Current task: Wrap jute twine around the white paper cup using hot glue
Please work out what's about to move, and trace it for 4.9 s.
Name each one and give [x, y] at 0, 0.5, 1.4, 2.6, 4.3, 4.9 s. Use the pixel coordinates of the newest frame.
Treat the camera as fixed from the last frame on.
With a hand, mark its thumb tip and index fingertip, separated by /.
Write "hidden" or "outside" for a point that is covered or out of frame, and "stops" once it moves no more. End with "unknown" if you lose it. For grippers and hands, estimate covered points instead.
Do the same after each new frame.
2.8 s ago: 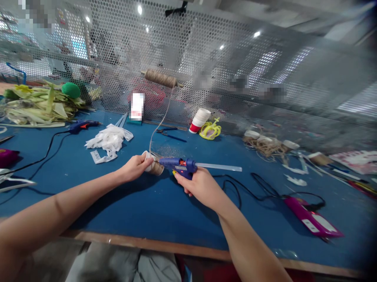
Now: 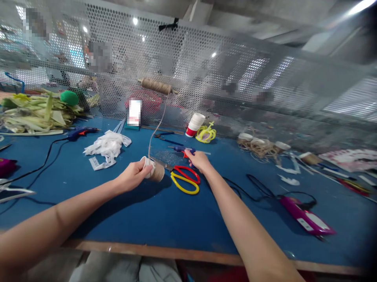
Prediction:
twine-wrapped white paper cup: [154, 170] [160, 176] [161, 178] hidden [161, 194] [158, 188]
jute twine strand: [157, 128] [161, 139] [170, 142] [162, 144] [146, 153] [142, 152]
left hand: [152, 165]/[148, 174] [159, 172]/[154, 182] [160, 171]/[158, 182] unknown
right hand: [185, 151]/[188, 160] [152, 157]/[151, 160] [160, 157]/[162, 159] [159, 164]/[156, 166] [152, 171]/[146, 165] [155, 166]/[148, 171]

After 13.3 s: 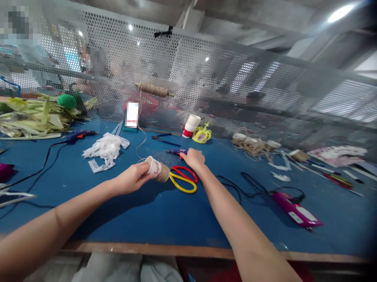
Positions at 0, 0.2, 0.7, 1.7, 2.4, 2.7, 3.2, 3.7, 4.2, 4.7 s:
twine-wrapped white paper cup: [158, 170] [161, 176] [163, 177] [161, 180] [164, 179] [163, 179] [157, 166] [157, 174] [160, 192] [158, 195]
jute twine strand: [138, 146] [138, 146] [152, 150] [159, 149] [155, 155] [140, 153] [139, 147] [138, 149] [141, 156] [140, 156]
left hand: [154, 175]/[150, 180] [155, 181]/[153, 187] [157, 178]/[157, 182] [158, 177]/[161, 179] [158, 181]/[161, 182] [157, 177]/[162, 179] [155, 169]/[157, 165] [157, 179]/[157, 178] [163, 188]/[151, 195] [162, 185]/[151, 194]
right hand: [178, 153]/[181, 156] [158, 150]/[155, 159] [167, 153]/[169, 154] [172, 151]/[175, 154] [162, 158]/[166, 162] [156, 164]/[160, 168] [162, 173]/[162, 160] [164, 165]/[157, 165] [153, 171]/[153, 172] [151, 172]/[150, 173]

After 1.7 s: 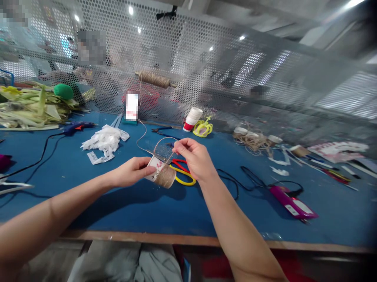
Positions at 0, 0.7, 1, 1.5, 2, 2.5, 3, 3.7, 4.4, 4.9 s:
twine-wrapped white paper cup: [161, 172] [164, 171] [162, 171] [157, 158] [157, 166] [160, 184] [157, 187] [153, 175] [150, 165] [148, 162]
blue hot glue gun: [174, 146] [174, 146] [174, 146] [174, 146] [174, 146] [174, 146] [174, 146] [178, 146] [178, 149] [174, 158]
jute twine strand: [159, 141] [155, 147] [140, 144] [138, 139] [138, 141] [140, 148] [140, 148] [138, 140] stops
left hand: [158, 169]/[161, 172] [157, 173]/[161, 174] [157, 169]/[162, 171] [155, 160]/[157, 157] [156, 171]/[157, 170] [162, 180]/[150, 186] [162, 177]/[151, 186] [155, 165]/[147, 175] [148, 155]/[141, 167] [145, 151]/[142, 162]
right hand: [173, 142]/[175, 147] [162, 150]/[166, 154] [156, 156]/[160, 161] [162, 165]/[162, 152] [164, 157]/[157, 158] [152, 163]/[152, 164] [150, 164]/[149, 165] [181, 146]/[182, 145] [172, 157]/[173, 159] [170, 166]/[176, 173]

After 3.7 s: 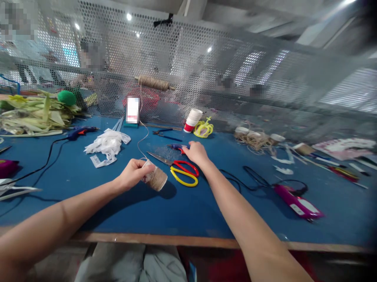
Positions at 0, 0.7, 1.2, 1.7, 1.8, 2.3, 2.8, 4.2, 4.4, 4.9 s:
twine-wrapped white paper cup: [155, 177] [152, 167] [149, 164] stops
blue hot glue gun: [180, 148] [179, 151] [175, 159] [174, 161] [173, 162] [171, 165] [170, 167] [174, 164] stops
left hand: [157, 167]/[149, 177] [150, 158]/[143, 169] [146, 153]/[144, 165] unknown
right hand: [182, 148]/[183, 147] [174, 159]/[174, 161] [172, 168]/[178, 175] [171, 169]/[179, 179] [171, 169]/[177, 178] [170, 171]/[172, 174] [171, 172]/[173, 176] [173, 171]/[178, 180] stops

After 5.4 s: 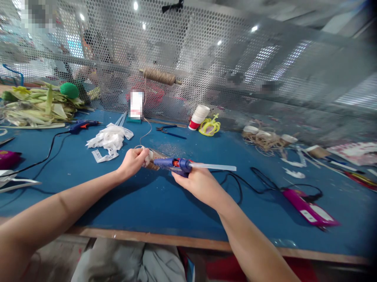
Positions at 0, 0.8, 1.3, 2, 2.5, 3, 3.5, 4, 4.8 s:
twine-wrapped white paper cup: [151, 159] [155, 162] [154, 162] [155, 161] [156, 164] [160, 175] [159, 170] stops
blue hot glue gun: [176, 164] [181, 158] [182, 158] [190, 141] [180, 146] [185, 147] stops
jute twine strand: [141, 139] [141, 138] [141, 138] [141, 137] [140, 137] [138, 142] [156, 138] [152, 141] [144, 140]
left hand: [149, 149]/[143, 161] [151, 153]/[144, 165] [151, 154]/[143, 165] [150, 153]/[143, 164] [153, 157]/[145, 168] [160, 166]/[151, 178] [158, 156]/[156, 169] [157, 158]/[154, 172] [156, 157]/[152, 171]
right hand: [176, 171]/[180, 178] [178, 166]/[182, 173] [178, 166]/[184, 174] [183, 145]/[186, 150] [179, 144]/[181, 146] [150, 155]/[152, 156] [163, 146]/[168, 149] [159, 148]/[164, 151] [156, 152]/[162, 157]

